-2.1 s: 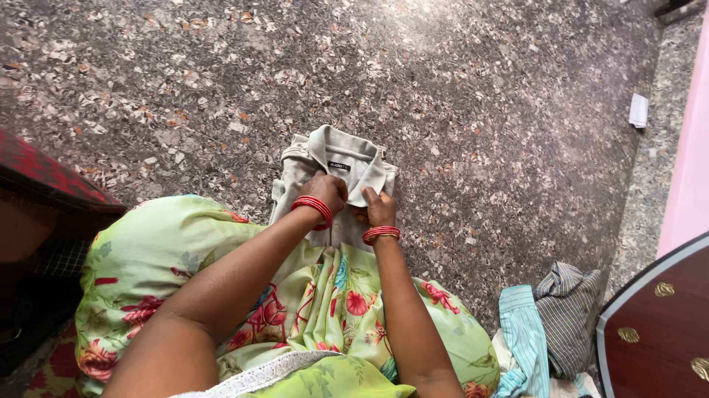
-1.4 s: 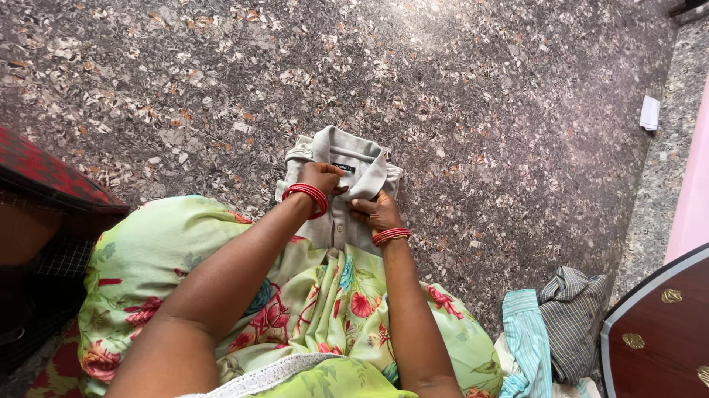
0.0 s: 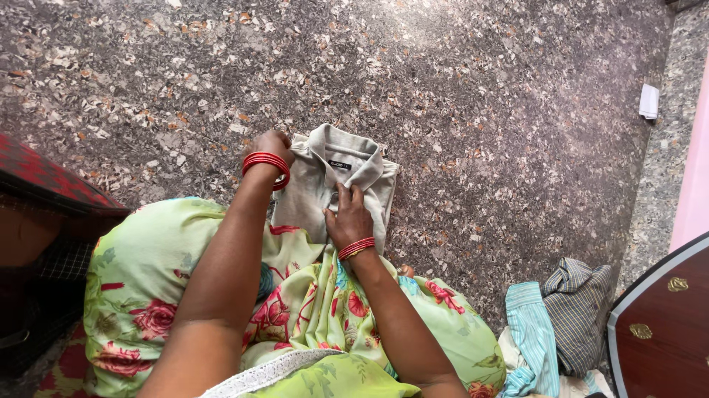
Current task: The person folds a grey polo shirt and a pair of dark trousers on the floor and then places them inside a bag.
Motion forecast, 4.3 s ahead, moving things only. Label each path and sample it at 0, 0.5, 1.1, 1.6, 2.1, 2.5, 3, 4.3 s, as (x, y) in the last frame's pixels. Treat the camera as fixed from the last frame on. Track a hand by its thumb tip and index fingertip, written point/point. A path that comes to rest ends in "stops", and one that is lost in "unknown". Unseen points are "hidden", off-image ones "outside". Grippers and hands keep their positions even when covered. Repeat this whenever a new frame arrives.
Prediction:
grey polo shirt: (333, 193) (332, 192) (334, 190) (328, 181) (326, 175) (326, 171) (328, 171) (337, 154)
left hand: (286, 155)/(288, 147) (297, 137)/(303, 128) (300, 118)/(303, 108) (347, 200)/(335, 195) (332, 205)/(334, 173) (333, 222)/(333, 175) (340, 227)/(334, 172) (338, 152)/(331, 117)
right hand: (324, 211)/(341, 182) (327, 212)/(339, 182) (327, 210)/(340, 179) (358, 183)/(362, 167) (392, 168)/(394, 165) (385, 170)/(388, 167) (407, 154)/(410, 153) (343, 161)/(365, 137)

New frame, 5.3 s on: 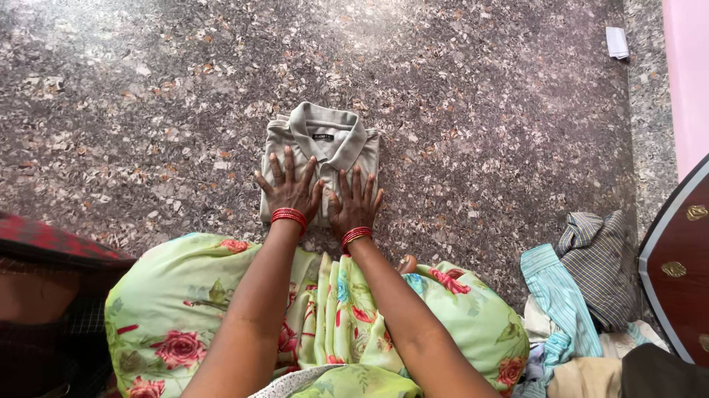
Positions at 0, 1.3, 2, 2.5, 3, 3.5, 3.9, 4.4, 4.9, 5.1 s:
grey polo shirt: (321, 170) (331, 196) (332, 187) (328, 189) (336, 196) (337, 195) (241, 203) outside outside outside
left hand: (321, 182)/(312, 157) (328, 186)/(321, 157) (308, 167)/(290, 144) (289, 193)/(266, 188) (306, 211)/(288, 198) (293, 213)/(273, 189) (160, 269)/(135, 241) outside outside outside
right hand: (333, 195)/(343, 169) (358, 193)/(377, 174) (348, 192)/(366, 166) (365, 201)/(374, 197) (362, 216)/(385, 198) (373, 210)/(382, 200) (308, 213)/(313, 179) outside (12, 302)/outside (9, 302)/outside

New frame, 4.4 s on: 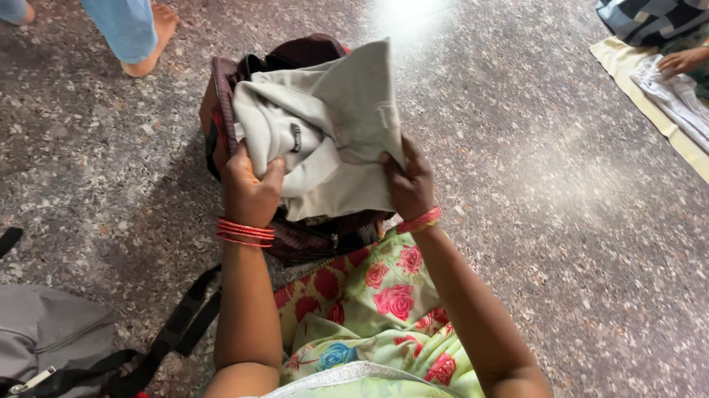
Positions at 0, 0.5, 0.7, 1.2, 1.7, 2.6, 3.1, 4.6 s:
grey polo shirt: (323, 138) (291, 150) (290, 146) (292, 176) (296, 175) (303, 169) (310, 173) (310, 173)
left hand: (279, 160)/(271, 135) (281, 175)/(236, 155) (277, 172)/(235, 143) (277, 211)/(266, 190) (299, 238)/(279, 196) (312, 229)/(310, 163) (321, 201)/(314, 175) outside
right hand: (384, 156)/(392, 132) (331, 176)/(354, 140) (338, 175)/(341, 138) (341, 199)/(335, 185) (341, 205)/(338, 190) (317, 232)/(321, 170) (349, 224)/(337, 197) outside

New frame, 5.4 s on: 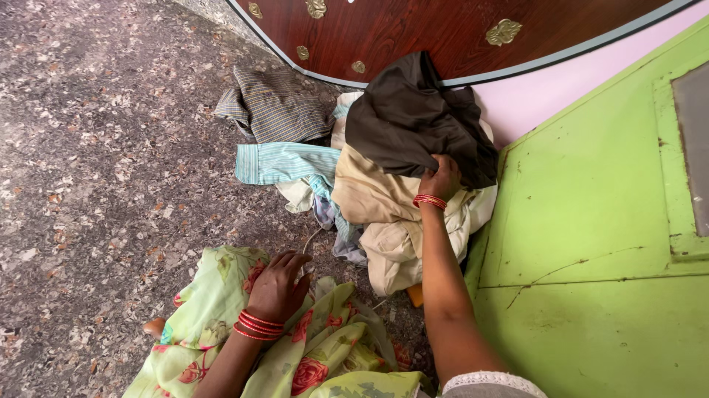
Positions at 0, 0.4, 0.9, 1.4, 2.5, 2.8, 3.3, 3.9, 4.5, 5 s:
dark brown trousers: (418, 124) (351, 196) (219, 264) outside outside outside outside outside outside outside
left hand: (306, 276)/(308, 260) (324, 274)/(282, 221) (217, 291)/(204, 272) outside outside outside outside outside outside outside
right hand: (428, 170)/(434, 158) (353, 256)/(355, 235) (242, 360)/(230, 349) outside/(14, 397) (131, 354)/(107, 359) (124, 355)/(106, 355) (92, 301)/(102, 300) (95, 280)/(90, 296) outside outside

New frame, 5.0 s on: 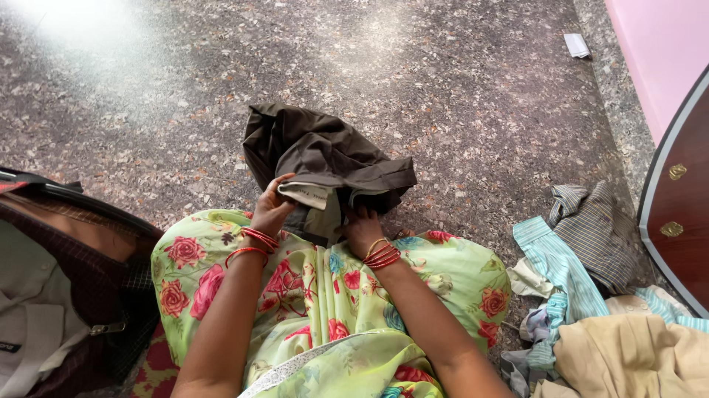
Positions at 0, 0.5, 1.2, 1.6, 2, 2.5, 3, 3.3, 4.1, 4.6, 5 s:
dark brown trousers: (327, 166) (323, 170) (319, 170) (315, 173) (316, 173) (318, 167) (317, 167) (316, 167) (315, 166) (316, 169) (279, 173)
left hand: (295, 206)/(296, 174) (280, 167)/(273, 162) (292, 164)/(284, 170) (293, 173)/(289, 171) (293, 179)/(288, 176) (319, 188)/(314, 172) (342, 215)/(321, 179) (325, 197)/(319, 182) (314, 194)/(322, 182) (313, 202)/(311, 187) (215, 198)/(209, 171)
right hand: (341, 239)/(334, 229) (370, 199)/(377, 197) (332, 246)/(330, 226) (311, 224)/(304, 211) (320, 221)/(319, 213) (350, 190)/(354, 192) (345, 193)/(348, 192) (354, 181)/(357, 178) (325, 216)/(324, 204) (332, 216)/(336, 199) (373, 198)/(374, 181)

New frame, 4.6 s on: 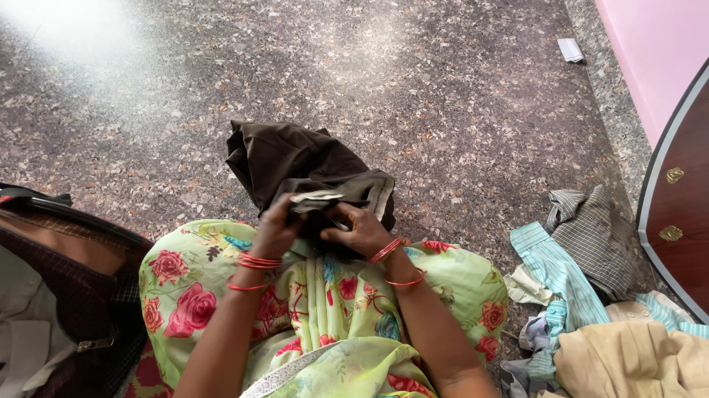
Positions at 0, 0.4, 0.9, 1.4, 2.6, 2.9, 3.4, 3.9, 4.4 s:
dark brown trousers: (310, 179) (272, 185) (276, 197) (306, 207) (381, 231) (479, 224) (339, 71) (282, 145) (280, 145)
left hand: (305, 213)/(304, 198) (203, 213)/(196, 187) (188, 222)/(177, 195) (185, 233)/(182, 204) (335, 240)/(336, 210) (280, 203)/(290, 190) (129, 2)/outside (178, 169)/(153, 153) (322, 216)/(314, 188)
right hand: (324, 227)/(328, 209) (367, 208)/(367, 190) (376, 204)/(373, 186) (460, 204)/(471, 178) (495, 293)/(507, 271) (641, 246)/(661, 235) (549, 80)/(574, 74) (464, 193)/(462, 172) (407, 225)/(418, 200)

